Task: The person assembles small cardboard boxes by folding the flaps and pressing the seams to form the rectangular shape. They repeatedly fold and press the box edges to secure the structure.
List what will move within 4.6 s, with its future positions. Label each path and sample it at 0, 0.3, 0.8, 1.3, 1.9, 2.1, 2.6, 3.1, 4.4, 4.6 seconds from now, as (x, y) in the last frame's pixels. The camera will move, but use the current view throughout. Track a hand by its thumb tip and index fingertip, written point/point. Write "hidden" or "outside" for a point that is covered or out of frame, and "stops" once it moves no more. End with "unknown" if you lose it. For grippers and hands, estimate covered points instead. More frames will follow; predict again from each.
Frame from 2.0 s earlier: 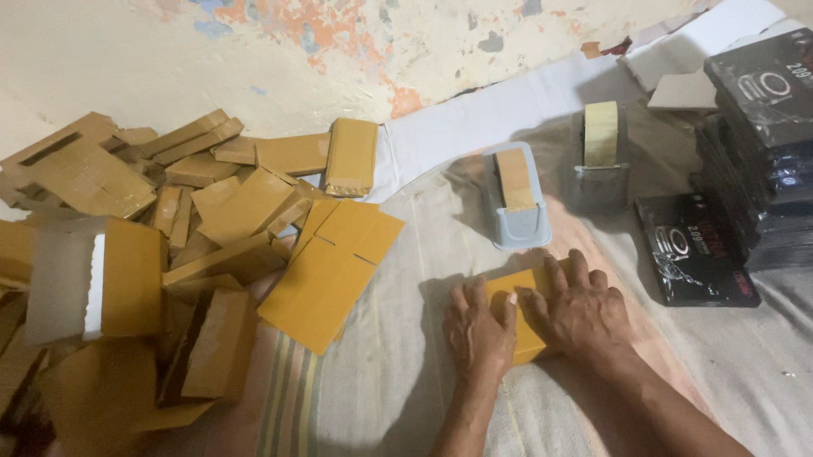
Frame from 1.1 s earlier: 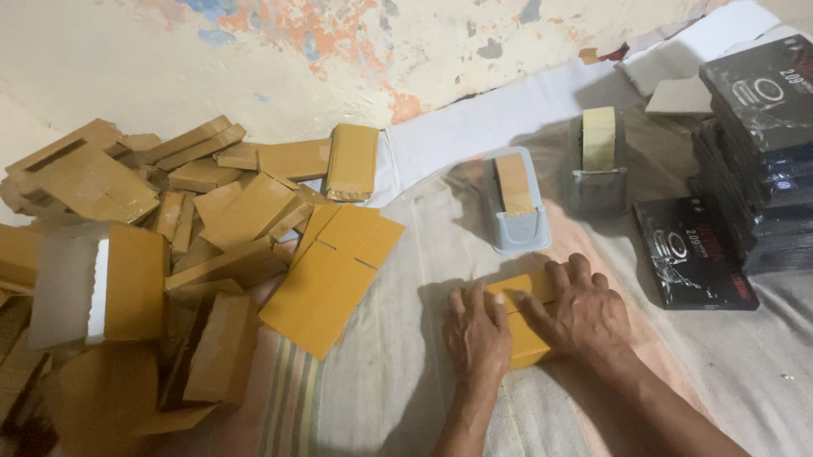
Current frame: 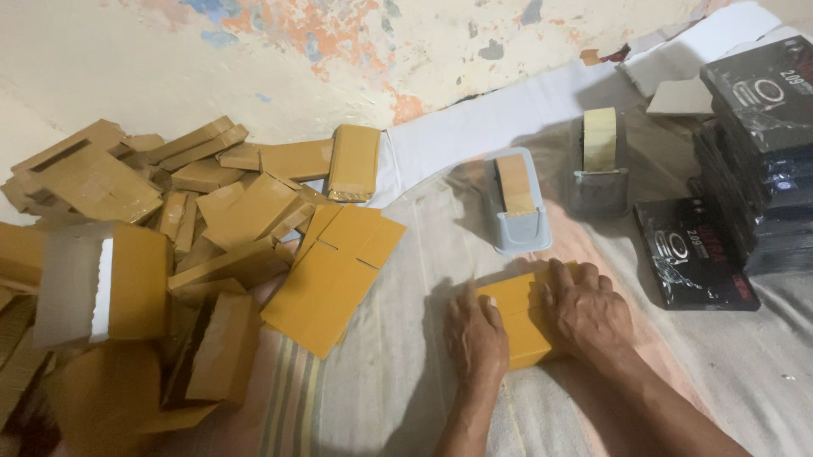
small yellow-brown cardboard box: (533, 317) (534, 318) (538, 319) (532, 319) (536, 319) (537, 317) (536, 318) (529, 316) (541, 325) (539, 334)
left hand: (491, 299)/(464, 278) (512, 302)/(470, 282) (492, 299)/(472, 285) (487, 302)/(469, 286) (528, 282)/(503, 280) (496, 296)/(487, 278) (512, 298)/(477, 283) (492, 312)/(457, 296) (489, 324)/(468, 303) (476, 333)/(462, 309)
right hand: (544, 286)/(558, 257) (540, 291)/(559, 260) (511, 299)/(534, 260) (523, 291)/(529, 253) (536, 287)/(561, 269) (558, 283)/(560, 266) (547, 281)/(561, 265) (551, 334)/(580, 283) (573, 351)/(578, 310) (576, 357)/(578, 301)

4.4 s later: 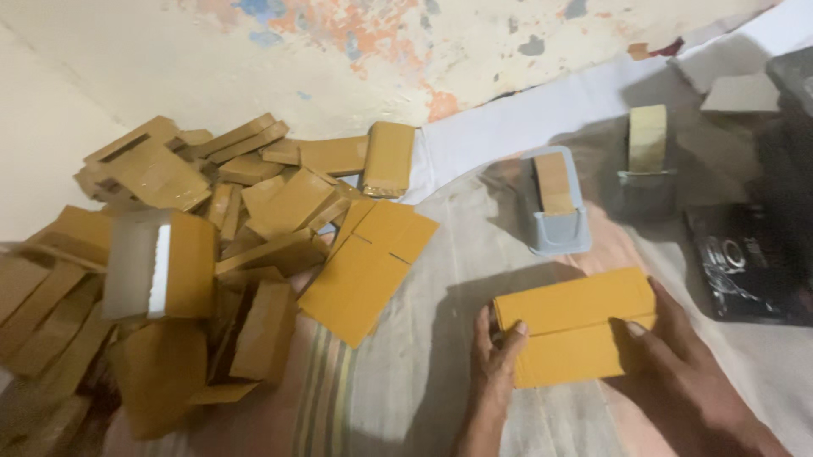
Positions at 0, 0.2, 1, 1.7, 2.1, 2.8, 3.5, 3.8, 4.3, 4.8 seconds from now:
yellow-brown folding cardboard carton: (370, 272) (370, 272) (371, 265) (492, 285) (573, 321) (566, 301) stops
left hand: (521, 324)/(499, 302) (507, 332)/(492, 308) (349, 311)/(329, 322) (406, 353)/(412, 346) (421, 338)/(444, 312) (504, 299)/(478, 275) (547, 320)/(520, 309) (547, 322)/(475, 262) (522, 320)/(484, 273) (488, 265)/(523, 239)
right hand: (609, 356)/(615, 314) (611, 363)/(616, 305) (422, 417)/(405, 401) (642, 325)/(643, 291) (718, 286)/(666, 281) (636, 254)/(615, 252) (645, 306)/(660, 249) (638, 307)/(653, 250) (626, 322)/(636, 265) (623, 325)/(624, 268)

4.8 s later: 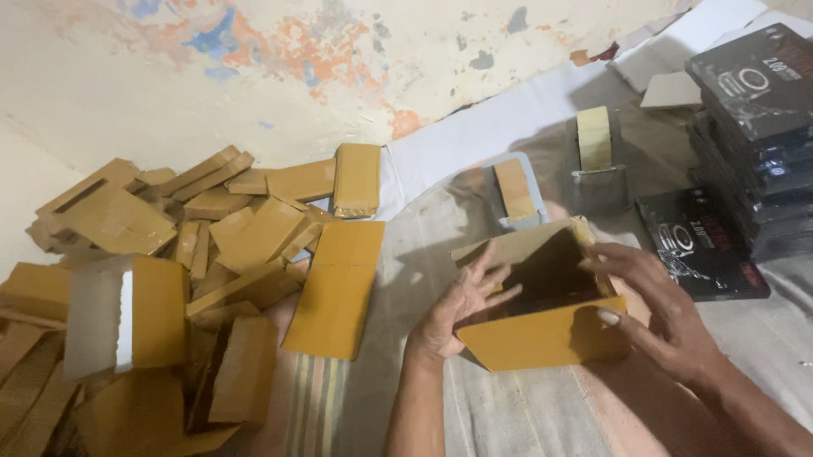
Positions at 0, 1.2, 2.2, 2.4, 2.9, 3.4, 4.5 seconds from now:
left hand: (460, 275)/(493, 245) (490, 312)/(478, 291) (492, 280)/(480, 260) (476, 272)/(469, 263) (526, 278)/(498, 255) (481, 277)/(466, 265) (524, 278)/(509, 251)
right hand: (595, 318)/(589, 263) (574, 287)/(580, 254) (530, 283)/(545, 239) (489, 310)/(484, 264) (541, 282)/(551, 246) (536, 277)/(551, 253) (539, 275)/(559, 267)

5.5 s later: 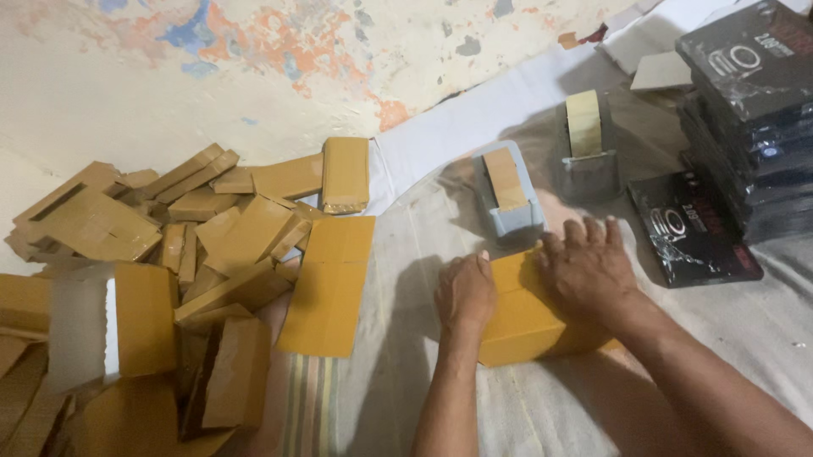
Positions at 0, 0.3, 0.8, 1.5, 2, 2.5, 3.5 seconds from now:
left hand: (485, 254)/(481, 272) (474, 247)/(487, 251) (534, 344)/(489, 287) (517, 283)/(497, 254) (500, 275)/(486, 257) (488, 266)/(473, 266) (510, 277)/(484, 256)
right hand: (538, 257)/(553, 237) (493, 314)/(508, 262) (538, 338)/(539, 267) (527, 345)/(527, 279) (517, 289)/(517, 247) (529, 264)/(554, 249) (531, 270)/(563, 251)

